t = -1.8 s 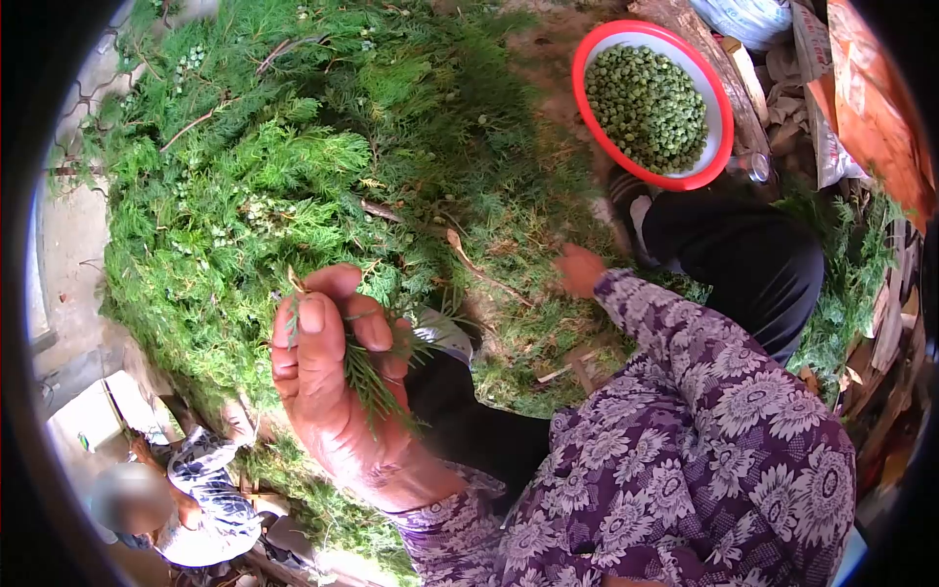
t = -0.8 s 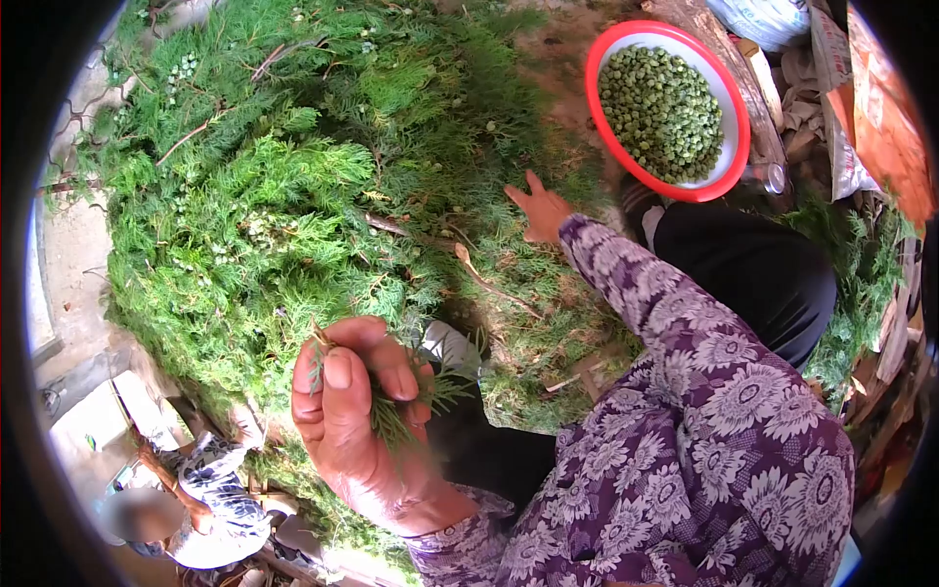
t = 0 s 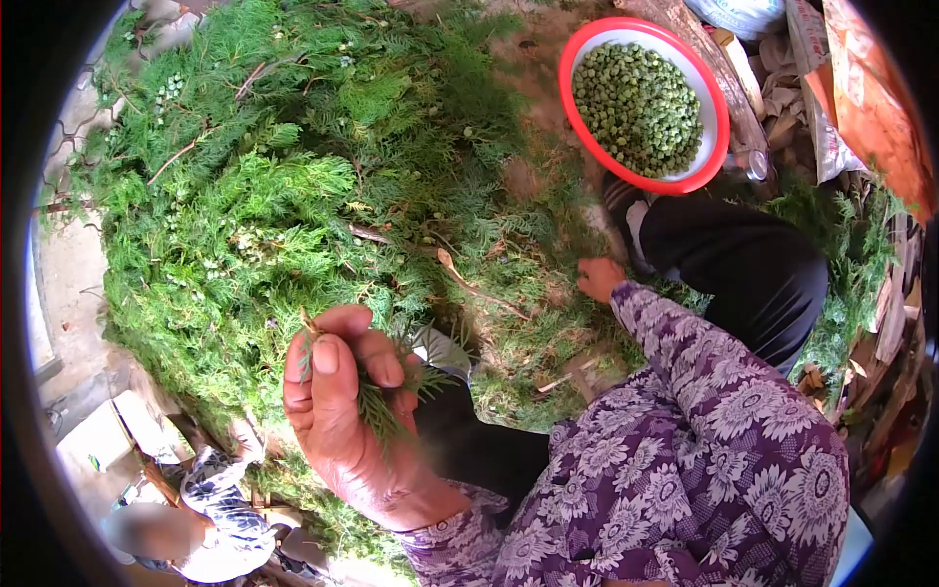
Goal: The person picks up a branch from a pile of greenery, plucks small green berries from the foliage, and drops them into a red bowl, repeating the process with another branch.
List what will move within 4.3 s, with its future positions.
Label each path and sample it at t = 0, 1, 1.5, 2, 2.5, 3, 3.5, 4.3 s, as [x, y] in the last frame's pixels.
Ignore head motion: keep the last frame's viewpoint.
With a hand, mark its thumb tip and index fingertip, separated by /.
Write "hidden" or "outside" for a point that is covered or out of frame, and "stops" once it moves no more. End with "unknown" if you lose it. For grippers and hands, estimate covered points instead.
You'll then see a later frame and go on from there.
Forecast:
small cypress sprig: [377, 399] [408, 333] [380, 375] [357, 371] [364, 358] [354, 377] [323, 416] [264, 444]
left hand: [309, 338]/[346, 312] [342, 297]/[383, 286] [314, 319]/[347, 297] [284, 298]/[317, 271] [299, 288]/[330, 265] [296, 320]/[332, 295] [263, 371]/[296, 340] [198, 408]/[215, 377]
right hand: [581, 283]/[582, 270] [522, 228]/[531, 218] [565, 219]/[569, 229] [596, 172]/[591, 167] [640, 110]/[640, 112] [475, 242]/[473, 240] [480, 252]/[484, 243] [595, 137]/[589, 141]

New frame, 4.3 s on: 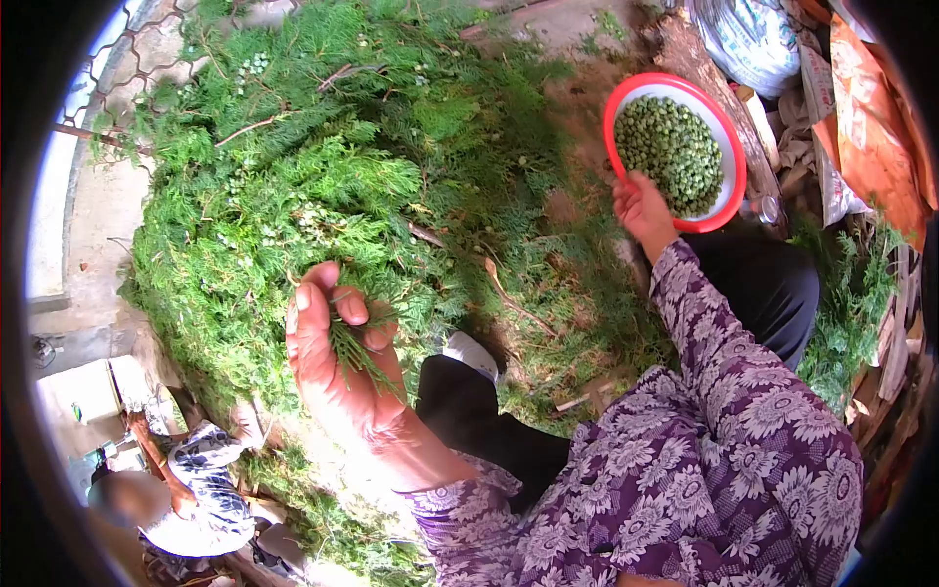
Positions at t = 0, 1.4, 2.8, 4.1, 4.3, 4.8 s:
small cypress sprig: [352, 345] [422, 295] [401, 298] [377, 338] [384, 343] [609, 262]
forked cypress branch with berries: [462, 110] [429, 93] [569, 245] [674, 256] stops
left hand: [294, 295]/[325, 270] [414, 294]/[442, 282] [350, 239]/[378, 219] [315, 294]/[352, 274] [332, 288]/[363, 270] [599, 226]/[599, 205]
right hand: [633, 172]/[628, 176] [468, 133]/[467, 99] [564, 296]/[552, 285] [510, 336]/[505, 327] [526, 336]/[525, 335] [655, 253]/[626, 242]

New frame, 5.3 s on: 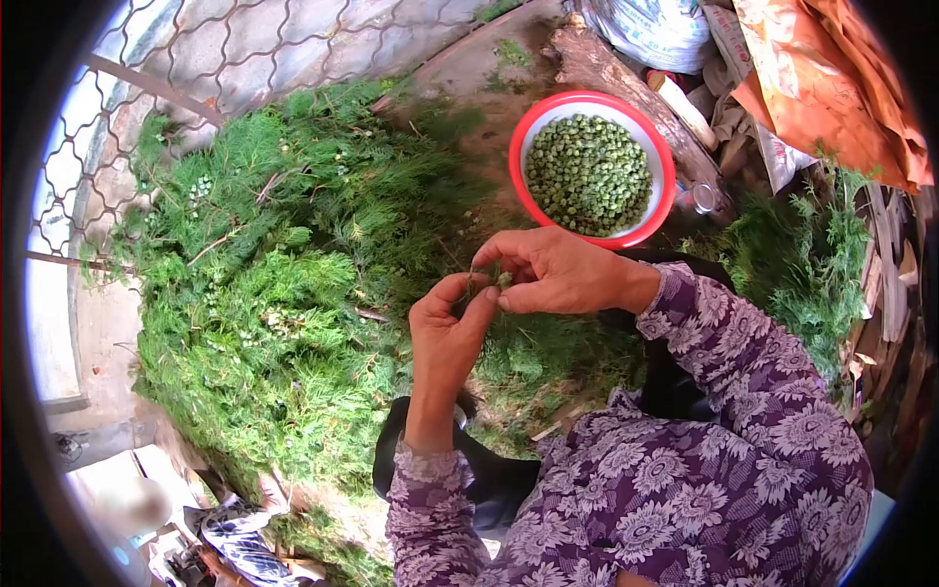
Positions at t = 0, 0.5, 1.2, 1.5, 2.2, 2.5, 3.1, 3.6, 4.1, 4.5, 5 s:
small cypress sprig: [484, 305] [490, 302] [479, 342] hidden hidden hidden hidden hidden hidden hidden hidden
forked cypress branch with berries: [506, 335] [506, 335] [506, 335] [506, 335] [506, 335] [445, 318] [368, 456] [292, 523] [558, 280] [494, 320] [422, 326]
left hand: [494, 292]/[491, 282] [493, 291]/[495, 287] [481, 333]/[483, 329] [575, 416]/[589, 375] [325, 342]/[342, 322] [313, 346]/[330, 327] [373, 328]/[387, 311] [445, 295]/[451, 285] [484, 276]/[478, 272] [435, 281]/[439, 274] [410, 281]/[417, 275]
right hand: [508, 302]/[485, 273] [507, 281]/[496, 277] [505, 204]/[488, 205] [584, 126]/[588, 100] [478, 265]/[479, 253] [494, 287]/[484, 277] [476, 313]/[487, 307] [452, 263]/[456, 270] [453, 254]/[455, 258] [445, 266]/[450, 262] [450, 302]/[456, 283]

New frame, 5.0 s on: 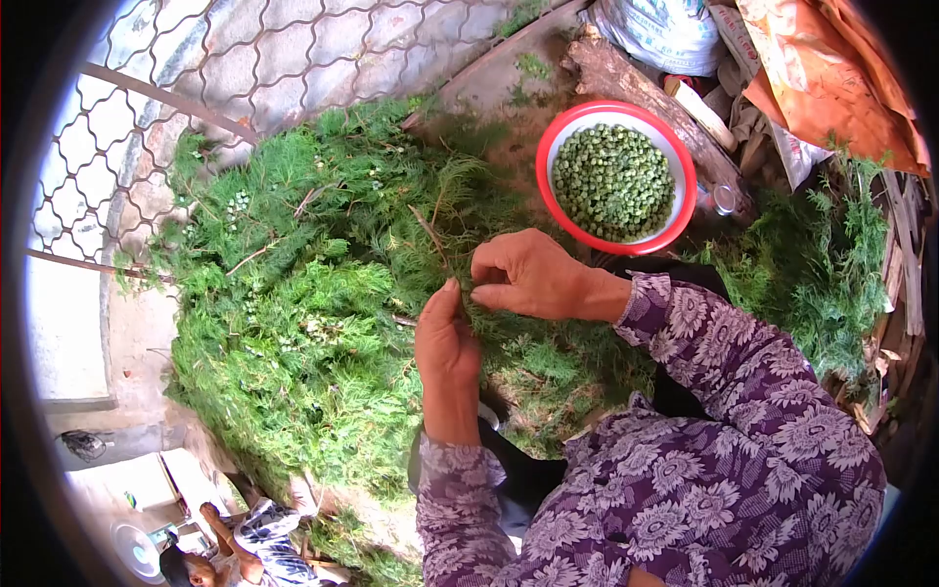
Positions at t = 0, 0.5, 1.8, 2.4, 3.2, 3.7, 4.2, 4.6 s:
forked cypress branch with berries: [467, 279] [492, 271] [494, 259] [495, 260] [512, 264] [465, 280] [456, 277] [457, 276]
left hand: [447, 283]/[454, 278] [458, 286]/[471, 275] [439, 291]/[446, 297] [447, 283]/[434, 275] [462, 263]/[470, 255] [420, 283]/[443, 271] [419, 286]/[442, 269] [435, 282]/[453, 273]
right hand: [484, 299]/[489, 283] [486, 298]/[494, 274] [577, 142]/[579, 99] [506, 245]/[500, 257] [483, 247]/[466, 267] [504, 223]/[494, 228] [495, 276]/[483, 257] [491, 287]/[483, 274]

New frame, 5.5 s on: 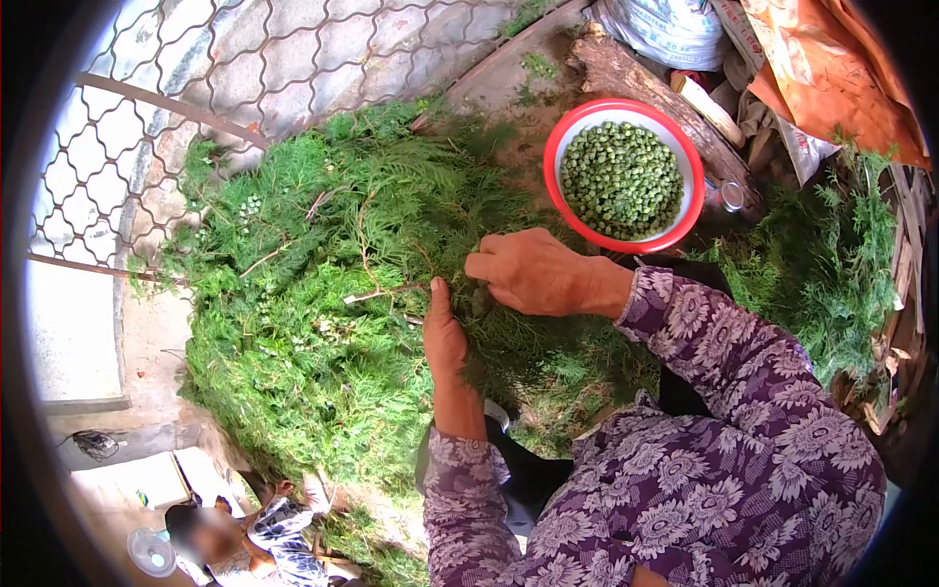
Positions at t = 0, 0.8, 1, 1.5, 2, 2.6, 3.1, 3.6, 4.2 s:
left hand: [434, 281]/[463, 270] [416, 279]/[437, 272] [417, 280]/[435, 276] [433, 282]/[446, 275] [426, 288]/[448, 283] [426, 283]/[445, 274] [426, 278]/[443, 275] [420, 277]/[444, 269] [421, 282]/[439, 280]
right hand: [498, 285]/[489, 275] [501, 306]/[488, 297] [499, 242]/[490, 239] [484, 266]/[490, 246] [490, 258]/[497, 269] [520, 249]/[510, 217] [498, 302]/[495, 286] [498, 261]/[480, 259] [499, 282]/[489, 268]

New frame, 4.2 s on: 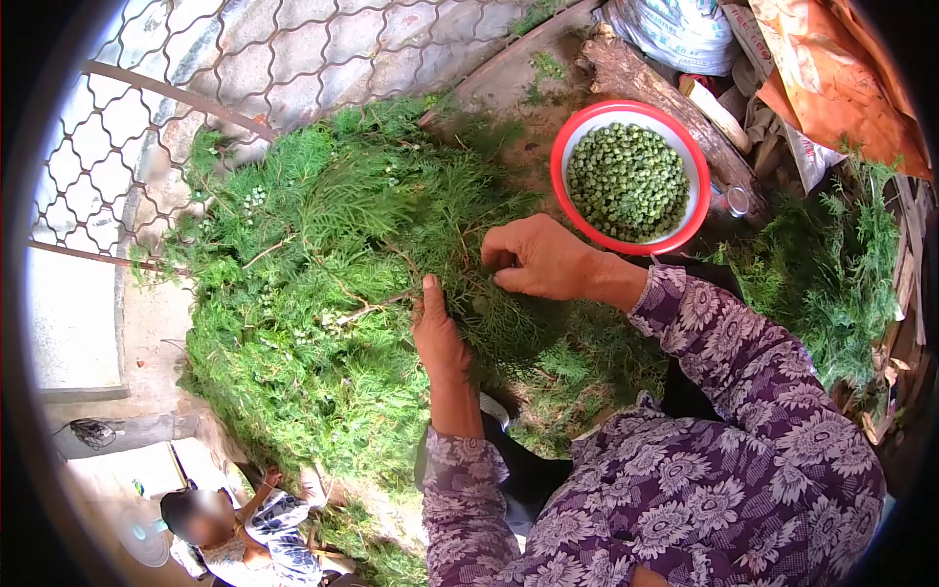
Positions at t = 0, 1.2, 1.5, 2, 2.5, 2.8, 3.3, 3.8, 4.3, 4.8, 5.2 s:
forked cypress branch with berries: [455, 276] [456, 274] [443, 281] [456, 277] [465, 271] [457, 274] [464, 275] [471, 273] [463, 273] [436, 274] [440, 293]
left hand: [427, 278]/[445, 276] [430, 277]/[454, 269] [405, 285]/[437, 271] [423, 278]/[448, 269] [441, 276]/[453, 273] [432, 278]/[454, 273] [440, 275]/[460, 272] [464, 278]/[468, 267] [441, 278]/[454, 273] [411, 286]/[425, 281] [396, 298]/[403, 288]
right hand: [506, 280]/[497, 266] [506, 283]/[499, 262] [514, 258]/[504, 260] [492, 297]/[493, 286] [498, 305]/[505, 277] [494, 295]/[495, 295] [494, 272]/[489, 263] [497, 294]/[488, 266] [498, 296]/[494, 282] [539, 186]/[530, 180] [574, 156]/[570, 127]

